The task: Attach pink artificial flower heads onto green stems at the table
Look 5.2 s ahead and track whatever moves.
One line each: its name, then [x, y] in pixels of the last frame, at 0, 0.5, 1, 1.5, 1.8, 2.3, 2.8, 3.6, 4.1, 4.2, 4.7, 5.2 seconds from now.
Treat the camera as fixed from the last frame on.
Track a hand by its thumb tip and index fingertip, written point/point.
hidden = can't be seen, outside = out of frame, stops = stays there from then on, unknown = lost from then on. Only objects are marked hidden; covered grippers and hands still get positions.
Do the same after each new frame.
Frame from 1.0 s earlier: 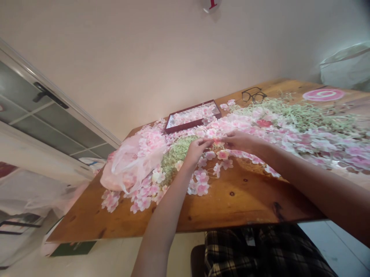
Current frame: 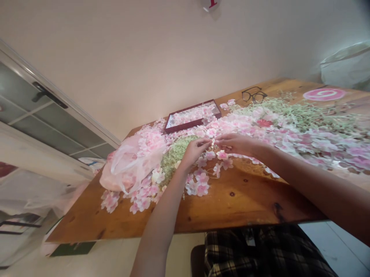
pink blossom sprig with green stem: [213, 143] [218, 138] [215, 144] [215, 143] [206, 145] [207, 145] [209, 147] [212, 145] [220, 145] [217, 144] [211, 143] [210, 142]
left hand: [214, 142]/[216, 144] [202, 142]/[201, 145] [216, 143]/[211, 148] [214, 141]/[209, 152] [204, 137]/[200, 146] [206, 141]/[208, 139] [208, 143]/[207, 142] [212, 142]/[215, 142] [218, 147]/[219, 146] [215, 143]/[216, 140] [210, 139]/[209, 137] [208, 137]/[209, 138]
right hand: [216, 143]/[218, 146] [219, 137]/[230, 140] [217, 143]/[222, 147] [214, 141]/[216, 143] [221, 136]/[222, 139] [227, 137]/[224, 131] [222, 149]/[224, 150] [225, 140]/[229, 140] [219, 147]/[220, 148] [218, 142]/[218, 144] [215, 135]/[217, 142] [216, 135]/[218, 142]

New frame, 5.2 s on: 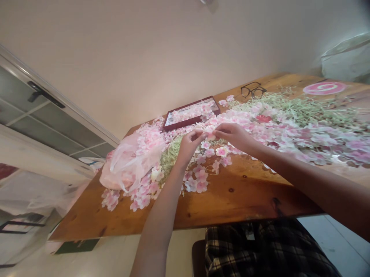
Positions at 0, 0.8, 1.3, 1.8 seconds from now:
left hand: [207, 134]/[207, 135] [201, 137]/[199, 137] [201, 138]/[199, 138] [207, 137]/[206, 138]
right hand: [215, 132]/[217, 139] [221, 140]/[219, 142] [219, 140]/[218, 141] [213, 139]/[213, 139]

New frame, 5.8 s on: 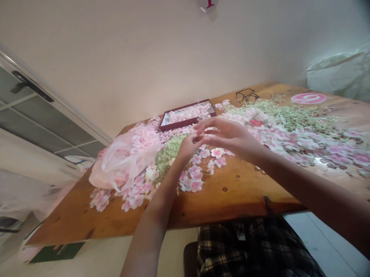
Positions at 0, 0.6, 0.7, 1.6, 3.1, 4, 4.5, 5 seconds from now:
pink blossom sprig with green stem: [202, 142] [210, 142] [211, 143] [212, 142] [212, 139] [213, 139] [214, 140] [216, 165]
right hand: [207, 144]/[199, 139] [213, 140]/[220, 144] [216, 138]/[221, 141] [215, 140]/[222, 144] [212, 139]/[213, 143] [213, 136]/[217, 138] [212, 137]/[214, 141] [218, 144]/[219, 143]

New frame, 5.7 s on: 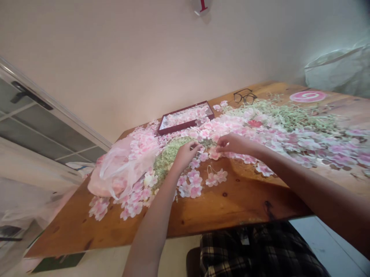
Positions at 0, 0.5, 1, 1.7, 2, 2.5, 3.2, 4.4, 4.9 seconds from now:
small green stem with pink flower heads: hidden [210, 152] [208, 153] [221, 151] [222, 152] [215, 144] [208, 143] [207, 140] [211, 141]
left hand: [203, 146]/[203, 149] [216, 152]/[211, 152] [210, 150]/[207, 146] [222, 151]/[219, 152] [225, 154]/[220, 153] [215, 146]/[214, 144] [207, 142]/[208, 144] [202, 140]/[201, 139] [208, 141]/[206, 138]
right hand: [219, 149]/[222, 151] [225, 133]/[233, 138] unknown

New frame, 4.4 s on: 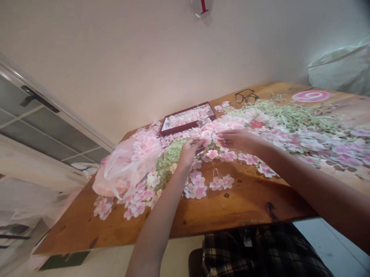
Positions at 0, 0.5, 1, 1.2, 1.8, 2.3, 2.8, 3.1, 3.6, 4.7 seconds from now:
small green stem with pink flower heads: [208, 141] [212, 142] [210, 141] [208, 142] [197, 145] [198, 143] [204, 142] [204, 141] [204, 141] [202, 144]
left hand: [203, 141]/[203, 140] [209, 142]/[208, 139] [209, 141]/[207, 142] [208, 142]/[207, 142] [195, 142]/[194, 143] [195, 142]/[195, 143] [201, 141]/[202, 141] [202, 141]/[203, 141] [203, 141]/[203, 141] [207, 146]/[208, 144]
right hand: [221, 136]/[221, 138] [215, 138]/[215, 142] [213, 140]/[216, 147] [212, 140]/[215, 147] [207, 149]/[205, 151] [204, 142]/[206, 142] [207, 139]/[208, 141] [207, 139]/[208, 142] [209, 140]/[208, 142] [204, 144]/[201, 138]

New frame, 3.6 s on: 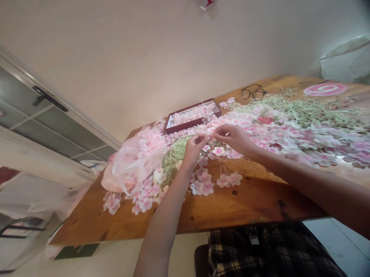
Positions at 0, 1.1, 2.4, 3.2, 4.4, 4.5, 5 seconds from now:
pink blossom sprig with green stem: [229, 178] [229, 178] [218, 144] hidden hidden hidden hidden
small green stem with pink flower heads: [211, 137] [208, 141] [214, 147] [213, 141] [217, 146] [216, 143] [213, 134]
left hand: [209, 138]/[210, 137] [214, 142]/[215, 140] [214, 145]/[215, 150] [211, 139]/[212, 139] [214, 144]/[214, 143] [212, 140]/[212, 141] [208, 136]/[211, 137]
right hand: [215, 136]/[215, 138] [211, 140]/[207, 134] [221, 130]/[226, 133] [218, 132]/[227, 135] [219, 134]/[226, 137] stops

